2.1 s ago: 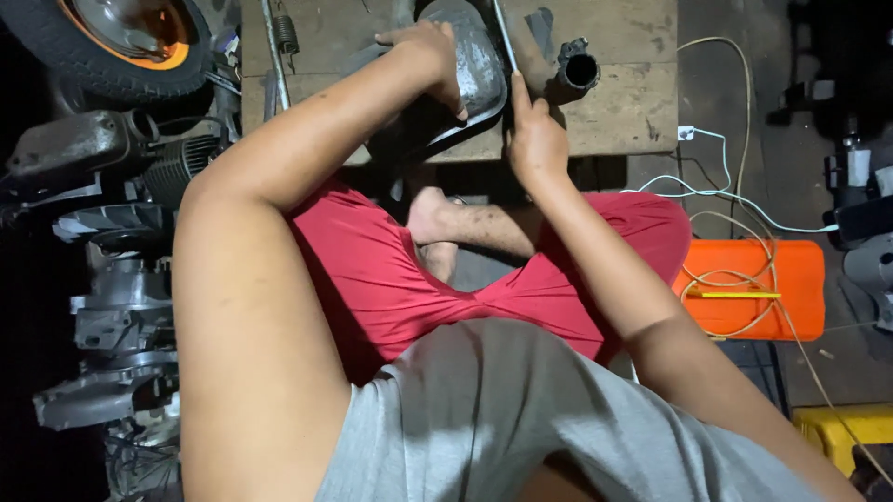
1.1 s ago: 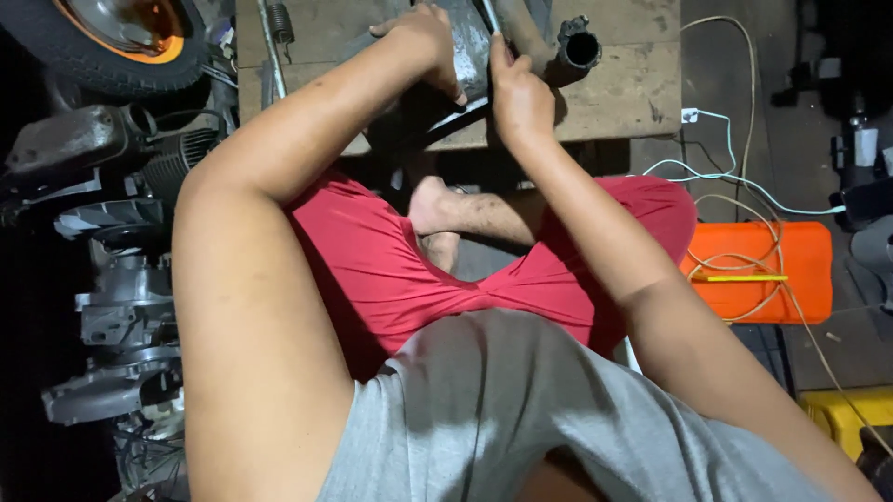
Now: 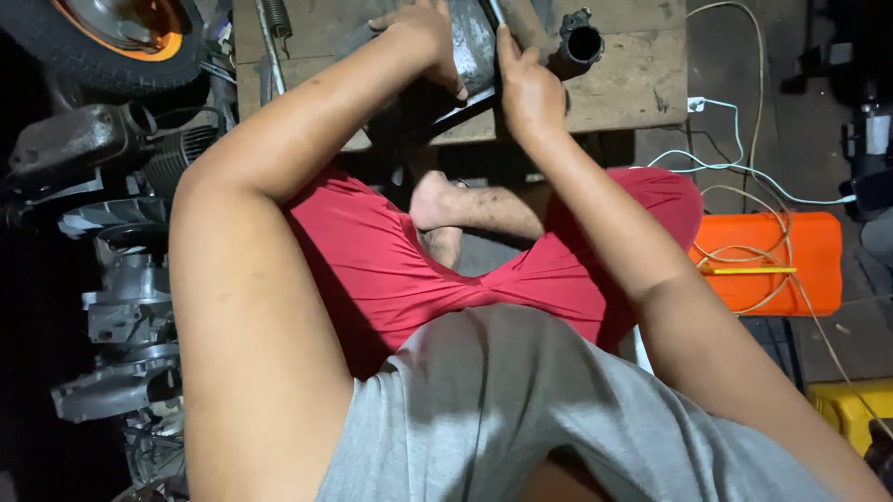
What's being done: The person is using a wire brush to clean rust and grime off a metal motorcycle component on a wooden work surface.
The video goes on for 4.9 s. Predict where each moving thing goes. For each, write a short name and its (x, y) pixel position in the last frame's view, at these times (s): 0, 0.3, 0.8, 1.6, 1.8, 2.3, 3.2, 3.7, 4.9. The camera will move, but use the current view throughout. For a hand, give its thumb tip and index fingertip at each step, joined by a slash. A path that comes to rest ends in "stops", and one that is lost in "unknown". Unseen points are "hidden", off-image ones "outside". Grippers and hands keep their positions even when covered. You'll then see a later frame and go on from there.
wire brush: (500, 15) (510, 47) (504, 35) (509, 34) (512, 38) (520, 45) (522, 54) (522, 53) (521, 63)
right hand: (516, 65)/(513, 26) (529, 108)/(523, 63) (522, 84)/(518, 45) (520, 101)/(520, 57) (520, 110)/(520, 57) (525, 124)/(531, 68) (535, 111)/(541, 83) (532, 116)/(535, 81) (533, 128)/(534, 88)

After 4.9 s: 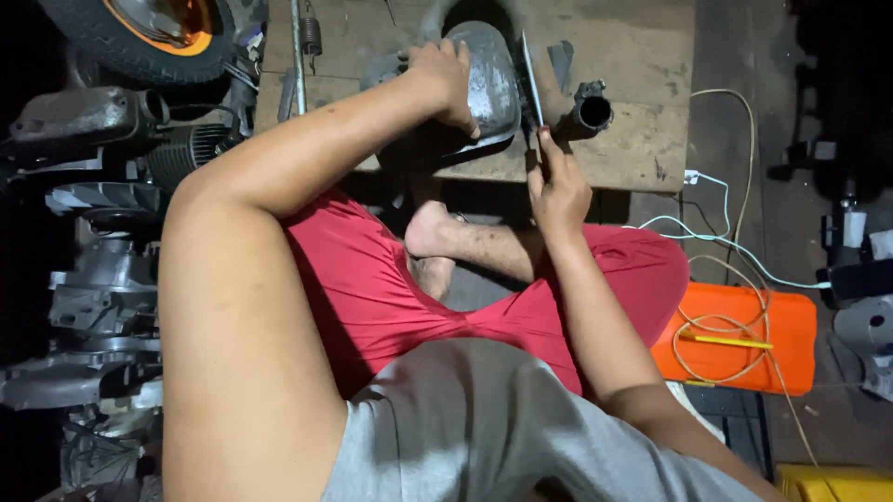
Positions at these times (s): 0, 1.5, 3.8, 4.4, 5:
wire brush: (537, 106) (536, 96) hidden hidden (564, 93)
metal exhaust muffler with curved pipe: (469, 89) (470, 87) (497, 101) (507, 98) (498, 98)
left hand: (474, 136)/(458, 40) (472, 131)/(456, 36) (411, 186)/(385, 68) (359, 227)/(328, 119) unknown
right hand: (540, 167)/(546, 131) (537, 160)/(543, 122) (558, 88)/(559, 55) (573, 106)/(567, 73) (580, 135)/(575, 96)

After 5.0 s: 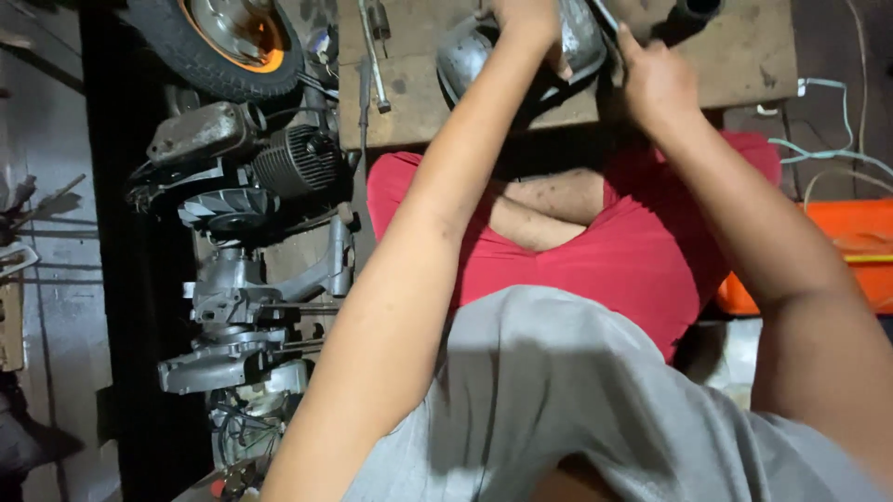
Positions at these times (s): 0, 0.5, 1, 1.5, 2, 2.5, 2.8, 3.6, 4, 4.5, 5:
wire brush: (610, 20) (617, 7) (585, 3) (576, 2) (591, 22) (594, 33) (580, 10) (600, 21) outside outside (590, 24)
metal exhaust muffler with curved pipe: (536, 42) (531, 47) (522, 53) (516, 50) (511, 49) (511, 53) (516, 57) (520, 40) (524, 52) (512, 56) (517, 58)
right hand: (634, 63)/(624, 21) (638, 67)/(631, 14) (613, 59)/(598, 7) (599, 47)/(588, 0) (613, 83)/(605, 32) (613, 93)/(608, 42) (608, 70)/(595, 19) (615, 90)/(611, 33) (601, 48)/(585, 4) (599, 42)/outside (611, 82)/(603, 34)

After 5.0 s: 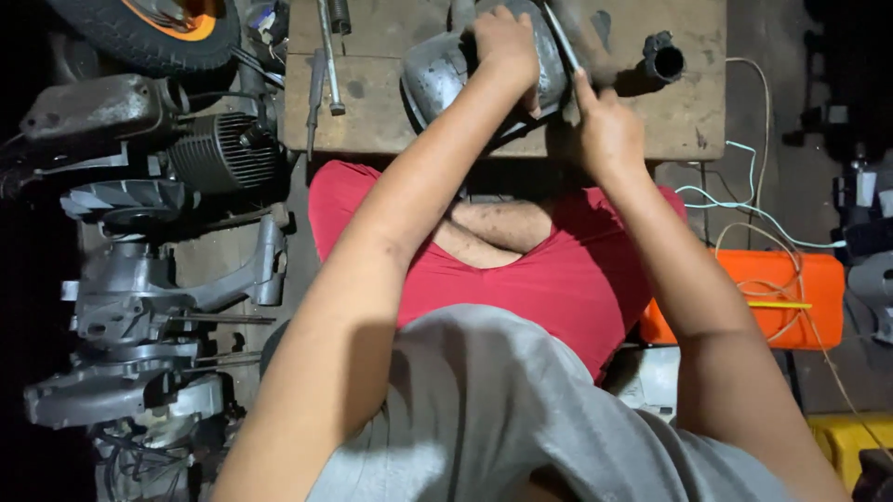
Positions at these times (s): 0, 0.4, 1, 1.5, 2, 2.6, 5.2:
wire brush: (571, 56) (569, 57) (571, 60) (565, 48) (555, 34) (576, 31) (593, 38)
right hand: (584, 113)/(581, 68) (585, 115)/(581, 67) (584, 123)/(581, 74) (584, 107)/(577, 61) (578, 92)/(569, 43) (586, 87)/(587, 46) (603, 89)/(602, 46)

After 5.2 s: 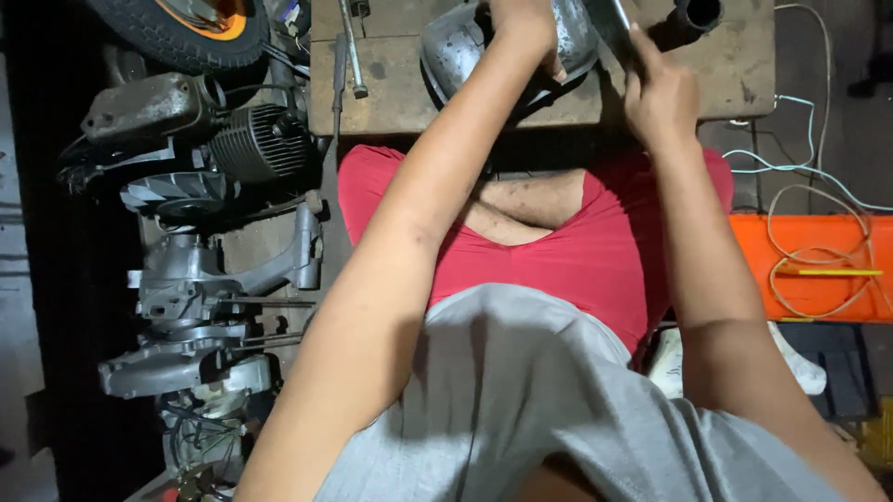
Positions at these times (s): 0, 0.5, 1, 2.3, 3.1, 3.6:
wire brush: (622, 20) (614, 10) outside (616, 23) stops
right hand: (636, 73)/(633, 28) (619, 62)/(621, 7) (605, 60)/(608, 5) (610, 80)/(625, 38) (610, 73)/(625, 36) (611, 72)/(628, 35)

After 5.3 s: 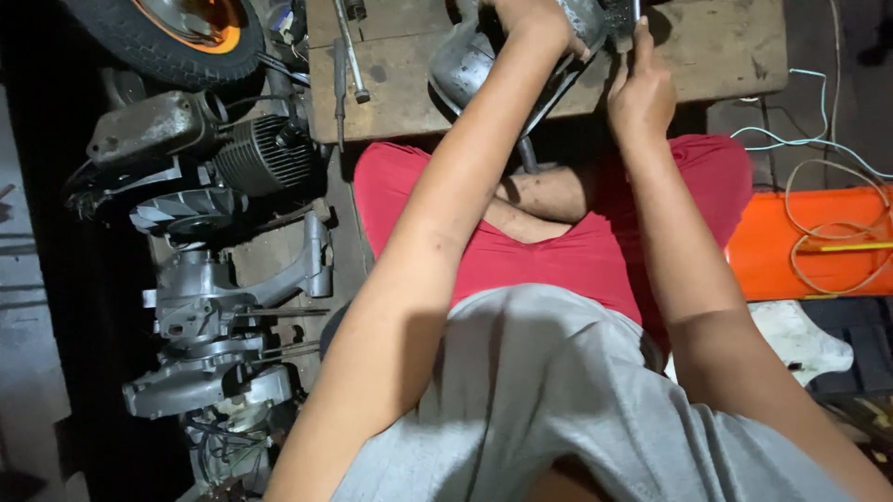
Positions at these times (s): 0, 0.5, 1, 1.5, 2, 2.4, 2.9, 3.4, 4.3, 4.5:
wire brush: (636, 14) (609, 6) (592, 14) (557, 16) (571, 9) (579, 7) (589, 6) (599, 8) stops
right hand: (629, 61)/(646, 17) (612, 46)/(613, 6) (600, 63)/(603, 22) (577, 72)/(568, 23) (587, 67)/(583, 16) (599, 53)/(600, 5) (600, 79)/(606, 21) (605, 76)/(612, 19) stops

